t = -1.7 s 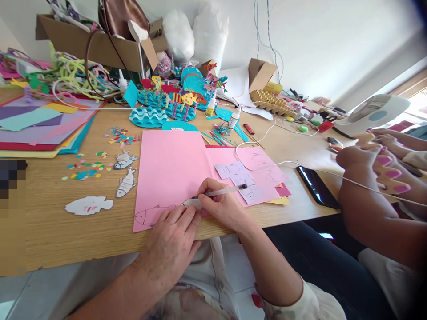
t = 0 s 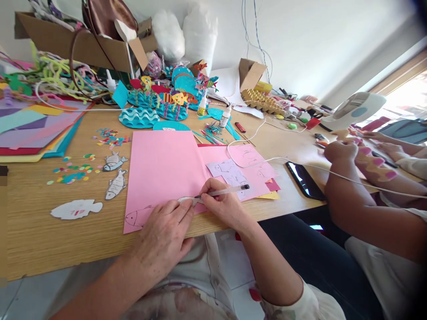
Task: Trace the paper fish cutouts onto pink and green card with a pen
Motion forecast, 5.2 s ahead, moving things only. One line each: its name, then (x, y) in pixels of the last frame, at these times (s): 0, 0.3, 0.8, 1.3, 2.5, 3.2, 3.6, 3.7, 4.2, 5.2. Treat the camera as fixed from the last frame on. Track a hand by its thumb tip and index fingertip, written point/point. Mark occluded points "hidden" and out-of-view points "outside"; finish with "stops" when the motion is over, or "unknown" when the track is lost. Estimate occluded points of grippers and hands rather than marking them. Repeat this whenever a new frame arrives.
right hand: (204, 196)/(203, 198) (206, 196)/(205, 198) (205, 195)/(205, 196) (199, 196)/(198, 198) (208, 193)/(208, 195) (211, 192)/(210, 194) stops

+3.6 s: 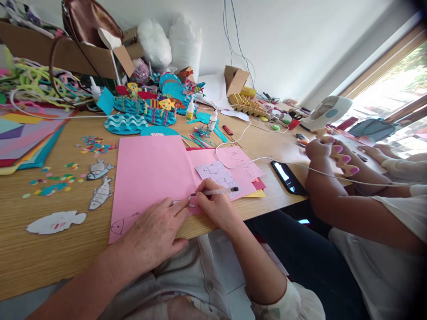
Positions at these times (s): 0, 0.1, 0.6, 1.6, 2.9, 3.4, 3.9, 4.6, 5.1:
clear pen with black end: (215, 192) (214, 192) (215, 193) (217, 196) (216, 206) (222, 210) (222, 211) (220, 208) (216, 206)
right hand: (199, 194)/(199, 197) (199, 194)/(199, 196) (199, 195)/(198, 196) (199, 195)/(200, 199) (199, 203)/(198, 208) (203, 207)/(203, 213) (203, 207)/(203, 213) (202, 206)/(201, 211) (199, 206)/(198, 209)

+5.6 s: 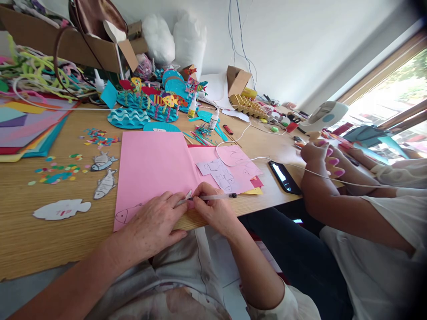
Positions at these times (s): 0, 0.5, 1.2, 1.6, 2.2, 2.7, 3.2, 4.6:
clear pen with black end: (213, 196) (214, 197) (222, 200) (215, 201) (213, 201) (210, 205) (210, 214) (212, 212)
left hand: (181, 229)/(189, 209) (181, 229)/(188, 207) (181, 230)/(186, 208) (180, 231)/(186, 208) (176, 211)/(188, 208) (177, 207)/(185, 208) (173, 204)/(182, 211) (174, 205)/(180, 211)
right hand: (195, 198)/(194, 201) (197, 198)/(196, 201) (204, 200)/(203, 203) (197, 200)/(195, 202) (196, 200)/(195, 203) (194, 204)/(191, 207) stops

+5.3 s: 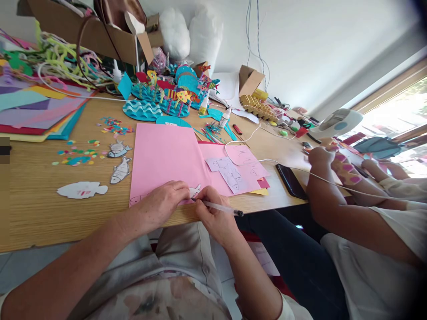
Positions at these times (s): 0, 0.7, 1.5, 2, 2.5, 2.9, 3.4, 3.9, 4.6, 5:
clear pen with black end: (218, 206) (218, 191) (217, 195) (217, 194) (220, 194) (216, 194) (217, 194) (225, 201) (210, 204) (208, 203)
left hand: (184, 198)/(189, 203) (180, 196)/(190, 201) (180, 196)/(188, 201) (181, 196)/(189, 201) (181, 196)/(189, 200) (180, 197)/(189, 201) (182, 196)/(189, 200) (181, 196)/(190, 201) (176, 195)/(183, 198) (176, 187)/(181, 194)
right hand: (199, 201)/(197, 204) (200, 197)/(198, 199) (198, 198)/(196, 202) (199, 198)/(197, 201) (199, 198)/(197, 201) (196, 199)/(194, 202) (199, 199)/(196, 201) (207, 189)/(201, 186) (206, 193)/(197, 184) (206, 190)/(199, 183)

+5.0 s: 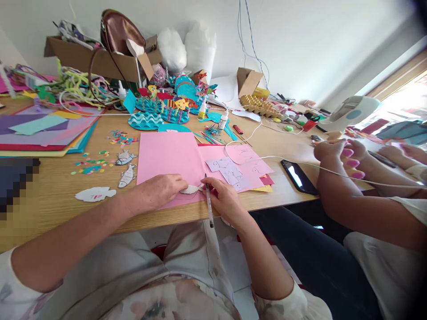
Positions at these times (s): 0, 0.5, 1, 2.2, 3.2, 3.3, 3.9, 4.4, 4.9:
clear pen with black end: (209, 202) (209, 199) (218, 202) (213, 201) (215, 199) (216, 199) (215, 201) (212, 202) (215, 201)
left hand: (177, 189)/(183, 195) (179, 187)/(183, 193) (174, 203)/(177, 209) (172, 213)/(181, 207) stops
right hand: (206, 189)/(199, 183) (206, 188)/(201, 181) (197, 199)/(195, 200) (192, 200)/(190, 203) (196, 199)/(194, 202) stops

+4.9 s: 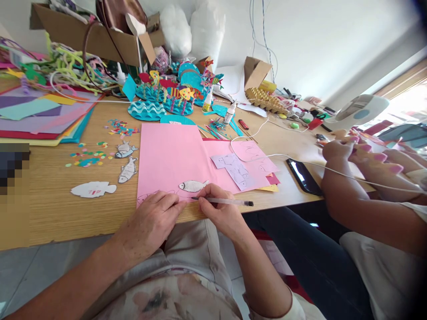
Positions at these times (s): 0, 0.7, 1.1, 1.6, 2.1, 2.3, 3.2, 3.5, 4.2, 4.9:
clear pen with black end: (223, 201) (240, 201) (242, 208) (235, 206) (215, 197) (212, 196) (211, 198) (214, 200) (211, 197) (215, 200)
small white paper fish cutout: (192, 186) (192, 186) (198, 186) (179, 154) (165, 159) stops
left hand: (175, 211)/(185, 207) (175, 203)/(186, 203) (192, 189)/(195, 182) (173, 160)/(177, 155) (164, 175)/(172, 177) (167, 195)/(174, 197) (166, 202)/(178, 201) stops
right hand: (201, 199)/(199, 202) (215, 190)/(213, 191) (217, 191)/(216, 192) (208, 193)/(206, 195) (195, 191)/(192, 192) (193, 191)/(190, 192) (193, 192)/(190, 195) (196, 195)/(193, 200) (192, 191)/(189, 194) (196, 196)/(194, 201)

